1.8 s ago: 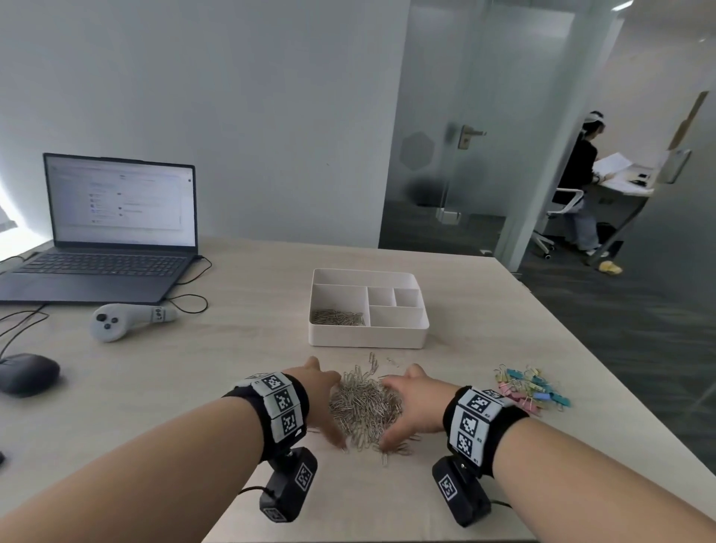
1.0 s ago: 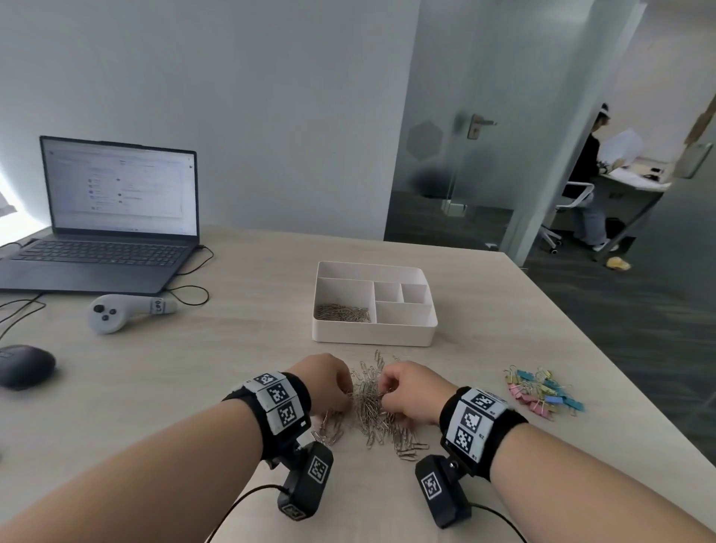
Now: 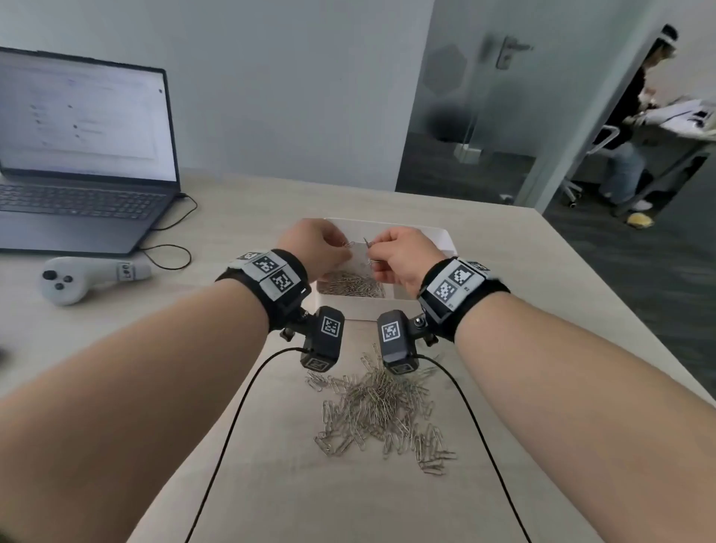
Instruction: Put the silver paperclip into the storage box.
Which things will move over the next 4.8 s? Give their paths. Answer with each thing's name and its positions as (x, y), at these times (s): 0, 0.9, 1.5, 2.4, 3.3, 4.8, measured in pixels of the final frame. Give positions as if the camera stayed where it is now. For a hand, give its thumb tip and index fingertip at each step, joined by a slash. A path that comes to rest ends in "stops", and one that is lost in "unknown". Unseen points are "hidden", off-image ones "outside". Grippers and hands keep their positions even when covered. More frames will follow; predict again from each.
left hand: (349, 251)/(345, 247) (355, 366)/(351, 348) (359, 406)/(337, 358) (350, 454)/(324, 344) (359, 472)/(352, 373) (361, 333)/(357, 331)
right hand: (370, 255)/(371, 249) (411, 373)/(407, 337) (425, 374)/(421, 336) (365, 394)/(355, 351) (394, 455)/(393, 367) (378, 343)/(378, 335)

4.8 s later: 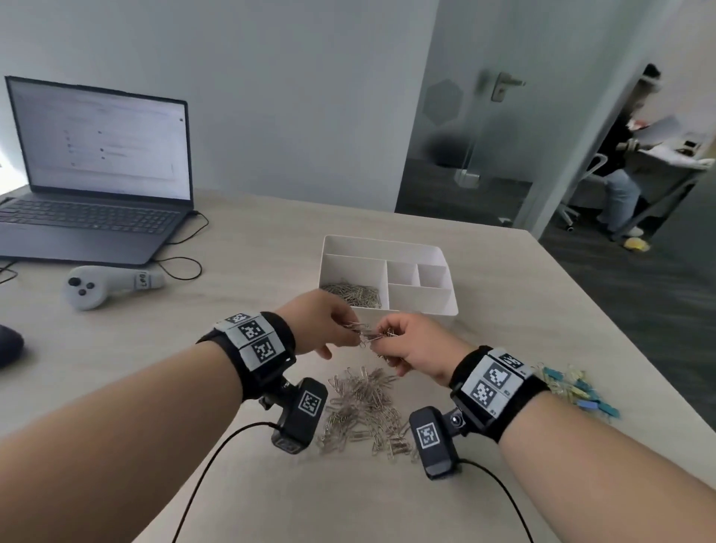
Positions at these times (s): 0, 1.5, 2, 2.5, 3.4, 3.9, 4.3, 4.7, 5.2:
pile of silver paperclips: (362, 412) (362, 412) (381, 428) (372, 420) stops
bunch of silver paperclips: hidden hidden hidden hidden (369, 396) (371, 362) (361, 281) (359, 265) hidden
left hand: (357, 339)/(353, 337) (354, 364)/(369, 354) (362, 433)/(377, 398) (333, 450)/(338, 388) (363, 408)/(366, 394) (358, 370)/(358, 367) (355, 282)/(352, 283) (342, 269)/(344, 260) (343, 279)/(347, 285)
right hand: (373, 349)/(373, 341) (390, 362)/(367, 347) (403, 409)/(374, 397) (407, 454)/(401, 380) (385, 412)/(374, 396) (382, 374)/(372, 370) (369, 293)/(363, 288) (364, 272)/(359, 265) (375, 277)/(364, 274)

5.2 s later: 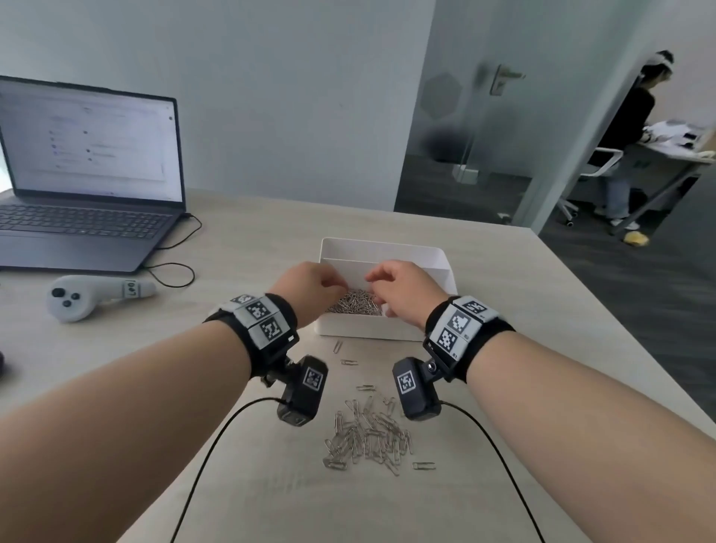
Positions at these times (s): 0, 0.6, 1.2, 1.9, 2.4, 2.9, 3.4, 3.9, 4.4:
bunch of silver paperclips: hidden hidden hidden hidden hidden hidden (379, 414) (375, 383) (366, 283)
left hand: (342, 286)/(347, 293) (328, 371)/(337, 345) (339, 399)/(351, 362) (337, 472)/(335, 382) (366, 476)/(357, 379) (366, 455)/(377, 412) (369, 429)/(370, 416) (352, 387)/(357, 385) (344, 284)/(344, 283)
right hand: (375, 284)/(364, 281) (379, 408)/(349, 373) (420, 397)/(398, 381) (420, 472)/(407, 404) (391, 463)/(384, 402) (378, 463)/(378, 409) (385, 437)/(378, 422) (385, 398)/(377, 392) (378, 295)/(374, 292)

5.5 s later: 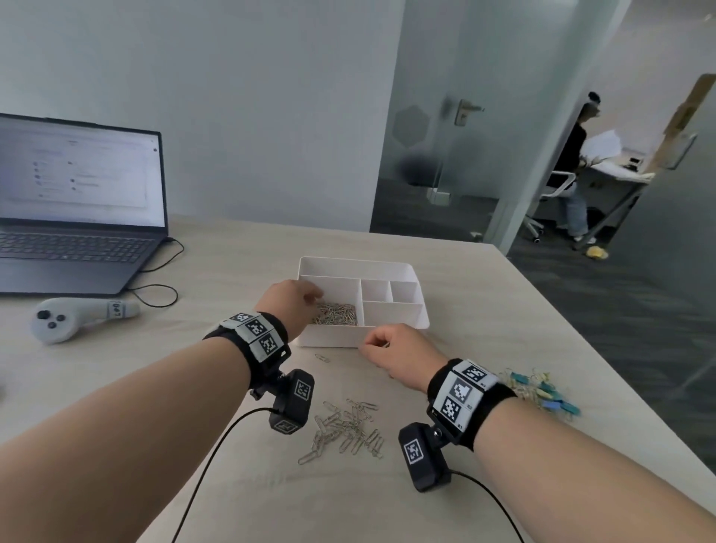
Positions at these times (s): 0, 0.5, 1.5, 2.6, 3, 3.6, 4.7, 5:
bunch of silver paperclips: hidden hidden hidden (345, 411) (342, 359) (330, 307) hidden hidden
left hand: (314, 304)/(321, 294) (312, 386)/(328, 369) (330, 447)/(334, 405) (331, 410)/(334, 410) (331, 374)/(329, 376) (318, 302)/(309, 316) (329, 432)/(332, 409) (333, 445)/(341, 403)
right hand: (359, 345)/(363, 355) (371, 407)/(354, 395) (353, 450)/(349, 411) (359, 414)/(354, 411) (353, 358)/(354, 357) (340, 313)/(340, 308) (355, 428)/(354, 402) (349, 456)/(342, 407)

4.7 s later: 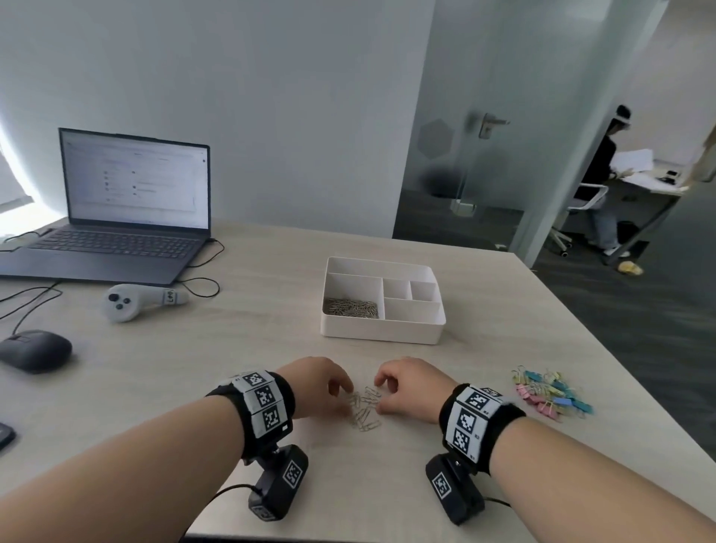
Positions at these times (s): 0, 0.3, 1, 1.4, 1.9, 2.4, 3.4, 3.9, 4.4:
small bunch of silver paperclips: hidden hidden (365, 406) (365, 406) (365, 354) (357, 301) hidden hidden hidden
left hand: (352, 409)/(354, 391) (355, 420)/(362, 386) (355, 406)/(360, 403) (354, 405)/(358, 402) (350, 358)/(350, 357) (344, 298)/(346, 300) (337, 395)/(336, 394) (357, 406)/(357, 400) (354, 405)/(353, 406)
right hand: (374, 408)/(375, 386) (368, 430)/(363, 390) (373, 408)/(370, 404) (374, 410)/(370, 407) (375, 362)/(379, 361) (367, 306)/(368, 307) (389, 417)/(382, 403) (387, 406)/(381, 406) (389, 407)/(385, 406)

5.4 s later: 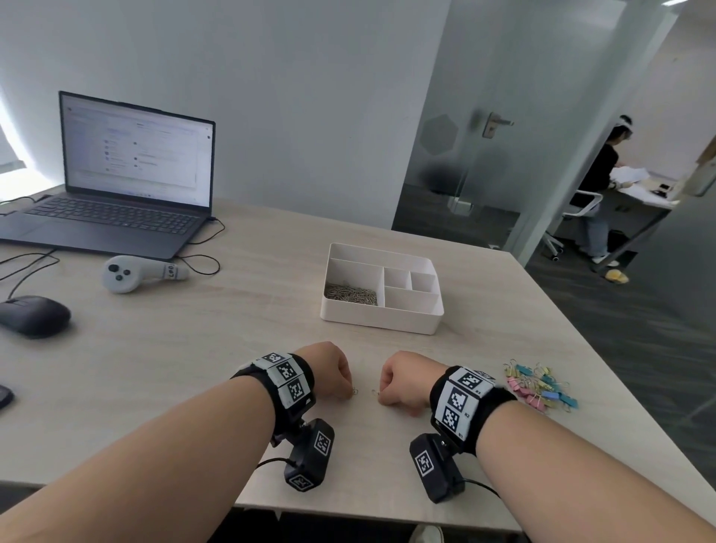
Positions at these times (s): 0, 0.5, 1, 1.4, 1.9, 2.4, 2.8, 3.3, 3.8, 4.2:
few silver paperclips: (354, 392) (353, 391) (355, 391) (354, 392) (350, 386) (353, 334) (354, 284) hidden hidden hidden
few silver paperclips: (376, 393) (377, 394) (396, 378) (389, 402) (389, 399) (385, 334) (372, 289) hidden hidden hidden
left hand: (352, 389)/(346, 390) (354, 389)/(346, 390) (352, 388)/(345, 390) (352, 389)/(345, 391) (348, 381)/(341, 383) (350, 336)/(348, 333) (352, 279)/(355, 282) (362, 370)/(353, 364) (355, 393)/(354, 390) (356, 390)/(348, 383)
right hand: (385, 397)/(384, 397) (386, 394)/(377, 394) (401, 382)/(392, 377) (400, 405)/(392, 403) (392, 401)/(398, 401) (387, 342)/(390, 340) (373, 289)/(369, 292) (392, 311)/(389, 316) (419, 348)/(412, 352) (422, 345)/(415, 349)

